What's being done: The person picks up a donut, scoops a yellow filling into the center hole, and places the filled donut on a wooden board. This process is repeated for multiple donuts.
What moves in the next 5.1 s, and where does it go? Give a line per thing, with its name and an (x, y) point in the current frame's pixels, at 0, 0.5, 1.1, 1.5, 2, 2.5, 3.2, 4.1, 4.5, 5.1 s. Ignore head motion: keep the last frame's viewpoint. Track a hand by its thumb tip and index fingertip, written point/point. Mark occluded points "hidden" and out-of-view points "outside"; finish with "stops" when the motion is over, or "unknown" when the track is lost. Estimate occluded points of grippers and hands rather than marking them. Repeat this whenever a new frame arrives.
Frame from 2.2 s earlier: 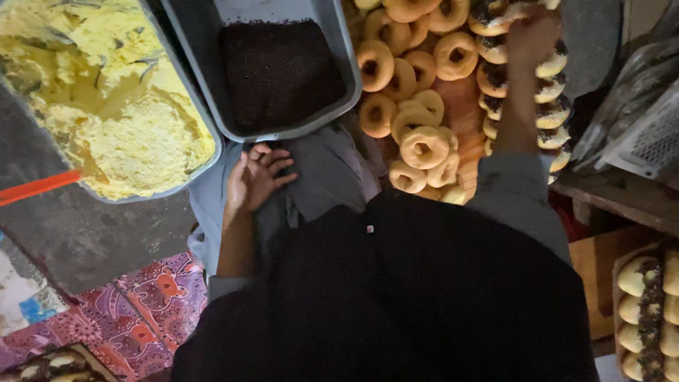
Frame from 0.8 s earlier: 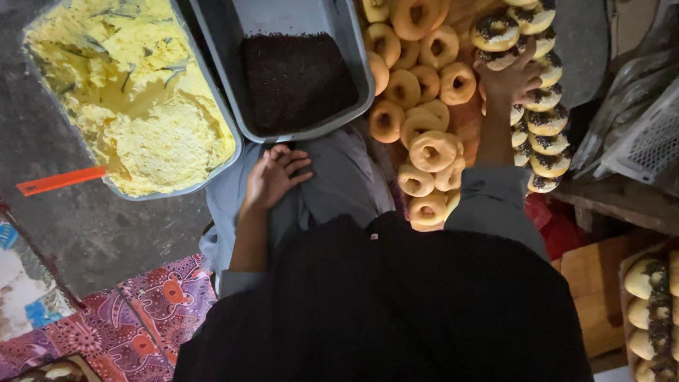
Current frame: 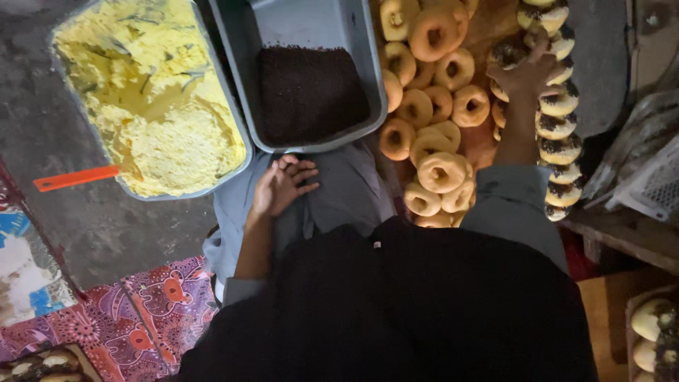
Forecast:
donut with chocolate sprinkles: (509, 55) (486, 65) stops
golden ring donut: hidden hidden outside (202, 210) (71, 226) (58, 305) (57, 260) (28, 347) (46, 349) outside
pale ring donut: hidden hidden hidden (229, 197) (158, 232) (155, 236) (164, 226) (160, 242) (124, 260) (146, 243)
left hand: (274, 162)/(294, 162) (272, 162)/(294, 162) (271, 162)/(296, 160) (196, 200)/(220, 175) (133, 242)/(149, 218) (124, 239)/(140, 213) (131, 239)/(146, 213) (125, 249)/(143, 224) (138, 281)/(130, 261) (127, 256)/(144, 226)
right hand: (489, 67)/(542, 28) (443, 19)/outside (442, 21)/outside (239, 188)/(242, 166) (150, 182)/(128, 171) (156, 237)/(130, 232) (150, 206)/(123, 198) (159, 264)/(116, 258) (149, 257)/(141, 233) (132, 272)/(98, 266)

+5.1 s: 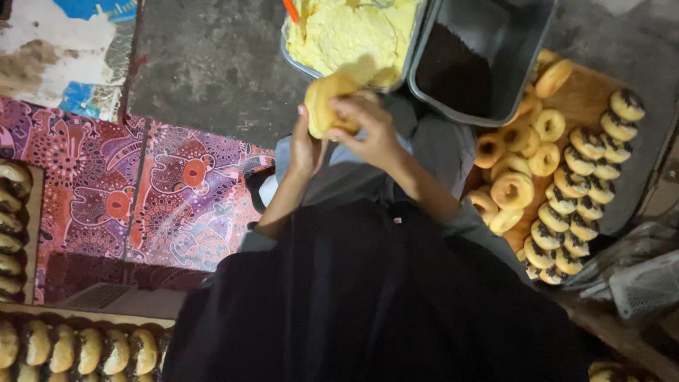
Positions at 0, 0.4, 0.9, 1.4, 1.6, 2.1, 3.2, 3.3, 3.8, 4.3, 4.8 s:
golden ring donut: (338, 99) (364, 108) (440, 93) (496, 121) (553, 137) (579, 138) (570, 140) stops
pale ring donut: (317, 110) (340, 117) (392, 142) (386, 138) (388, 132) (399, 136) (442, 95) (456, 102) (571, 141) (565, 127) (571, 125)
left hand: (300, 109)/(323, 97) (326, 108)/(350, 101) (373, 127)/(391, 127) (367, 126)/(384, 126) (371, 123)/(387, 123) (381, 120)/(403, 124) (382, 124)/(397, 128) (380, 125)/(395, 129) (389, 113)/(409, 119) (391, 104)/(413, 112) (389, 102)/(411, 111)
right hand: (343, 116)/(348, 90) (372, 139)/(374, 103) (439, 99)/(438, 84) (515, 135)/(517, 125) (557, 157)/(566, 151) (592, 136)/(591, 138) (442, 104)/(442, 87) (464, 107)/(461, 91) (571, 158)/(579, 148) (584, 131)/(586, 131) (553, 139)/(594, 134)

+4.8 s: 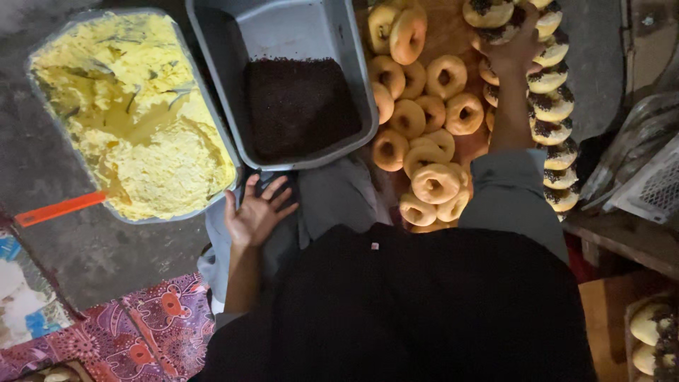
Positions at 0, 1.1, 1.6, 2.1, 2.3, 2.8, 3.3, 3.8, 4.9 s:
pale yellow ring donut: hidden (463, 233) (421, 232) (456, 232) (460, 203) (437, 189) (427, 118) (488, 184) (246, 264)
left hand: (223, 191)/(255, 177) (230, 204)/(256, 197) (229, 208)/(255, 200) (231, 210)/(257, 201) (233, 210)/(259, 201) (229, 213)/(254, 203) (230, 214)/(253, 204) (237, 210)/(260, 200) (210, 250)/(234, 227)
right hand: (477, 43)/(526, 3) (468, 230)/(473, 234) (420, 233)/(435, 231) (453, 229)/(453, 226) (463, 211)/(463, 204) (439, 184)/(463, 185) (433, 113)/(455, 109) (493, 184)/(488, 186) (258, 276)/(257, 257)

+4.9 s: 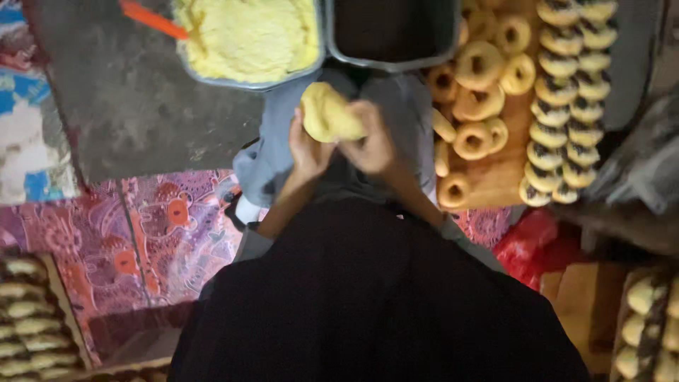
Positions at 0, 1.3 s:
pale yellow ring donut: (342, 119) (233, 52)
pale yellow ring donut: (317, 110) (239, 114)
left hand: (296, 110)/(322, 97) (201, 112)/(222, 96)
right hand: (345, 137)/(358, 111) (233, 75)/(215, 61)

